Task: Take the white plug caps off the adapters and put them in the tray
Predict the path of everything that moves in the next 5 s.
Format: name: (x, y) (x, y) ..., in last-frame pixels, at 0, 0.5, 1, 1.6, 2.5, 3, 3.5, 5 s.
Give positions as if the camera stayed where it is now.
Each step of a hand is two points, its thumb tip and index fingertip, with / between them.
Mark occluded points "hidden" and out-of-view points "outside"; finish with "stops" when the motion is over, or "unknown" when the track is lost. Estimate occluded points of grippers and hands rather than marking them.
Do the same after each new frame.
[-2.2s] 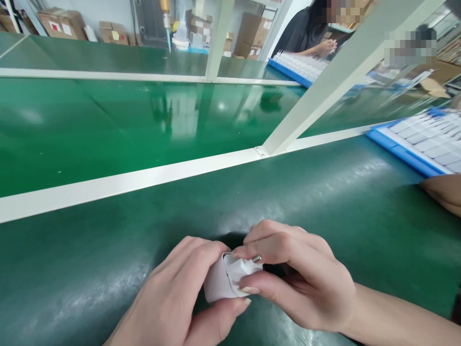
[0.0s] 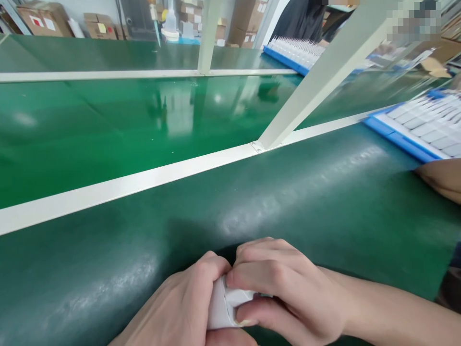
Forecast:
white adapter body: (218, 306) (217, 305) (217, 305) (218, 308) (217, 302) hidden hidden (205, 273)
white two-pin plug cap: (238, 298) (245, 301) (244, 297) (240, 304) (235, 302) hidden hidden (247, 272)
right hand: (247, 319)/(231, 305) (253, 318)/(242, 308) (251, 311)/(240, 301) (252, 319)/(237, 317) (245, 309)/(228, 304) (274, 327)/(229, 269) outside/(224, 284) (254, 264)/(242, 272)

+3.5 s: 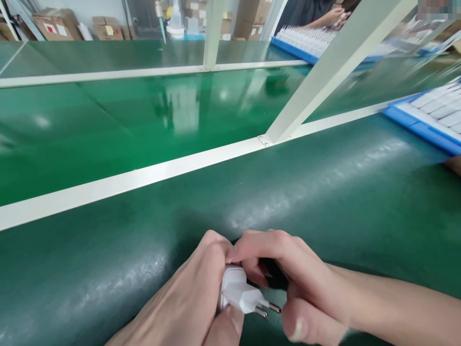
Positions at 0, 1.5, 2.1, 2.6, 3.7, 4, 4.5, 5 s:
white adapter body: hidden (212, 260) (228, 276) (233, 278) (218, 261) (220, 265) stops
right hand: outside/(231, 267) (261, 250)/(248, 256) (263, 247)/(253, 253) (257, 248)/(245, 251) (244, 266)/(235, 266) (247, 270)/(239, 272) (248, 266)/(242, 274) (249, 274)/(255, 275)

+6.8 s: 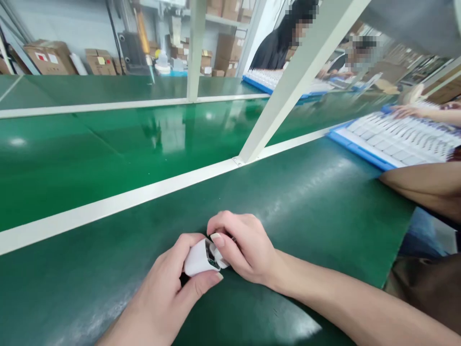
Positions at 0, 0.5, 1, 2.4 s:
white adapter body: (201, 259) (155, 242) (172, 239) (182, 253)
white two-pin plug cap: (220, 256) (174, 237) (196, 225) (201, 239)
left hand: (216, 265)/(212, 255) (171, 233)/(184, 237) (175, 227)/(189, 238) (206, 248)/(194, 240)
right hand: (209, 237)/(212, 243) (185, 241)/(165, 234) (202, 235)/(194, 221) (190, 245)/(201, 233)

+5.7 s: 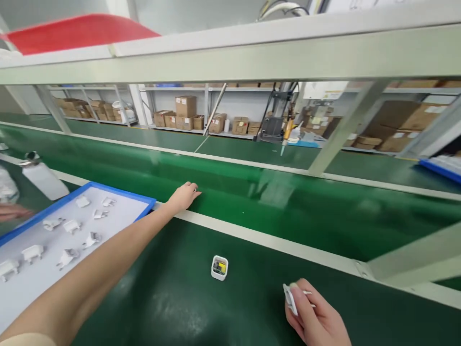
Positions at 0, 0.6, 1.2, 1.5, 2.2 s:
white two-pin plug cap: hidden (310, 309) (298, 305) (280, 311) (275, 311)
white adapter body: (200, 220) (283, 309) (281, 321) (270, 313) (266, 310)
left hand: (207, 194)/(205, 189) (287, 339)/(281, 302) outside/(277, 324) (278, 329)/(268, 317) (276, 325)/(266, 315)

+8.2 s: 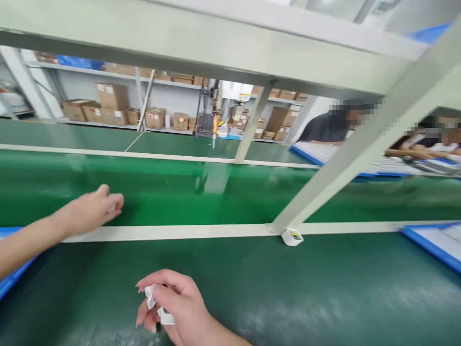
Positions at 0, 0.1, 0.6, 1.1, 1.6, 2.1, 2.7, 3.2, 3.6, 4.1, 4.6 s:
white adapter body: (112, 206) (145, 219) (224, 280) (213, 293) (205, 297) (200, 299) (204, 294) (201, 292) (203, 279) (193, 224) (181, 204)
white two-pin plug cap: (151, 296) (169, 271) (246, 256) (228, 257) (216, 271) (209, 295) (209, 291) (207, 288) (203, 266) (189, 228) (179, 201)
white two-pin plug cap: (166, 316) (182, 295) (253, 273) (233, 276) (227, 291) hidden hidden hidden (239, 269) (240, 267) (242, 264)
left hand: (125, 212)/(126, 210) (146, 230)/(145, 234) (207, 309)/(222, 314) (214, 305)/(211, 292) (210, 305)/(207, 293) (215, 308)/(196, 303) (217, 303)/(197, 297) (213, 297)/(195, 295) (216, 288)/(203, 282) (237, 273)/(233, 255) (192, 207)/(186, 209)
right hand: (152, 280)/(139, 285) (166, 272)/(159, 268) (237, 253)/(234, 247) (229, 250)/(229, 233) (216, 267)/(220, 268) (203, 300)/(206, 293) (205, 294)/(208, 296) (204, 291)/(209, 299) (237, 240)/(233, 249) (221, 273)/(228, 257) (226, 257)/(228, 259)

